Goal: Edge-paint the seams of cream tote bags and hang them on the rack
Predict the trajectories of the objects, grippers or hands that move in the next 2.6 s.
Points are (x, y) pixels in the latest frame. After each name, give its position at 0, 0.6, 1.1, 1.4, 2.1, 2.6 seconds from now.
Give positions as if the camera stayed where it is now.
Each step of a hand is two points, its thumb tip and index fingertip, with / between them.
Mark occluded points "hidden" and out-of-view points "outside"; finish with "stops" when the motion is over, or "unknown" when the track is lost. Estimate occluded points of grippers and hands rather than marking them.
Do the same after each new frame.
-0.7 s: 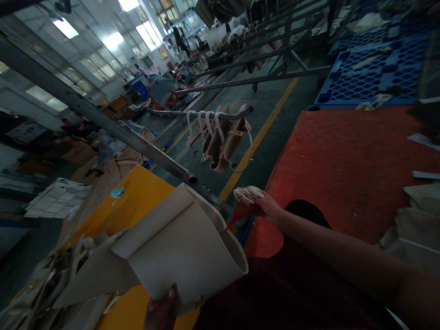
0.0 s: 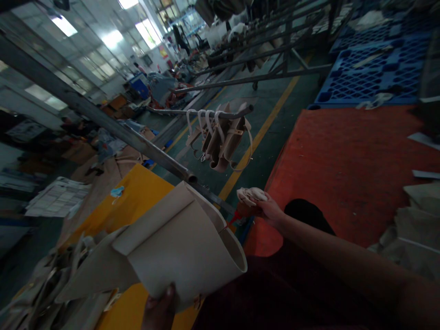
rag-wrapped squeeze bottle with red nozzle: (247, 204) (249, 203) (249, 205) (248, 207) (258, 214) (251, 205)
left hand: (172, 281)/(169, 277) (174, 279)/(166, 275) (173, 279)/(160, 271) unknown
right hand: (247, 199)/(253, 192) (249, 198)/(256, 192) (249, 203)/(256, 193) (248, 204)/(256, 193) (256, 213)/(261, 201) (251, 201)/(257, 195)

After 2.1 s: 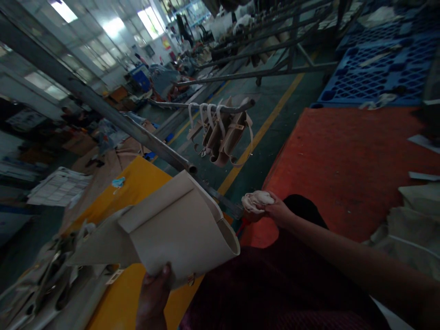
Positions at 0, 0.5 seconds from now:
rag-wrapped squeeze bottle with red nozzle: (254, 206) (248, 198)
right hand: (253, 205)/(258, 194) (249, 194)/(255, 189)

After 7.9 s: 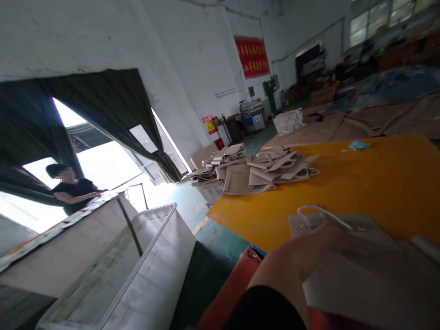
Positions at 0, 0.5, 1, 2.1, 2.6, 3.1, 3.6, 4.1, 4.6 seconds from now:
cream tote bag: hidden (406, 271) outside outside outside outside outside outside outside

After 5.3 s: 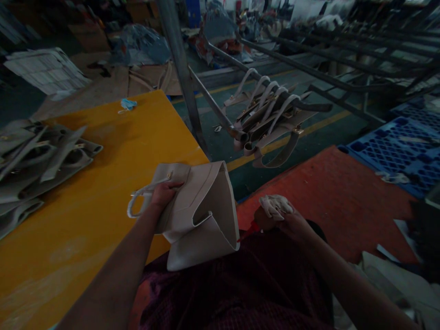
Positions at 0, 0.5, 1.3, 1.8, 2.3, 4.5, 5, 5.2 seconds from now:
cream tote bag: (196, 211) (197, 211) (191, 199) (180, 178) hidden (179, 194) stops
rag-wrapped squeeze bottle with red nozzle: (269, 214) (272, 220) (292, 211) (292, 210) (266, 192) (254, 184) (258, 191) (259, 194)
left hand: (175, 193)/(182, 184) (175, 192)/(182, 183) (126, 189)/(140, 169) (150, 194)/(144, 189) unknown
right hand: (270, 211)/(272, 201) (272, 221)/(275, 206) (293, 213)/(293, 209) (294, 209)/(294, 206) (270, 192)/(272, 184) (257, 178)/(263, 178) unknown

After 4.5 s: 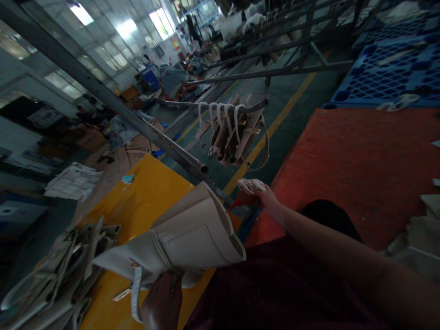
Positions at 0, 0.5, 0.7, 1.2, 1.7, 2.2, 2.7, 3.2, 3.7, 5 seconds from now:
cream tote bag: (187, 238) (185, 238) (185, 239) (184, 240) (181, 238) (181, 237) (182, 236) (183, 237) (183, 236) (185, 249)
rag-wrapped squeeze bottle with red nozzle: (248, 193) (254, 199) (256, 202) (262, 209) (258, 211) (256, 209) (263, 211) (259, 209) (257, 211) (283, 222)
left hand: (175, 270)/(176, 283) (175, 270)/(176, 280) (176, 269)/(176, 280) (177, 270)/(175, 282) (175, 270)/(173, 280) (176, 267)/(172, 276) (177, 266)/(173, 273) (177, 266)/(173, 274) (176, 266)/(173, 274) (178, 288)/(182, 297)

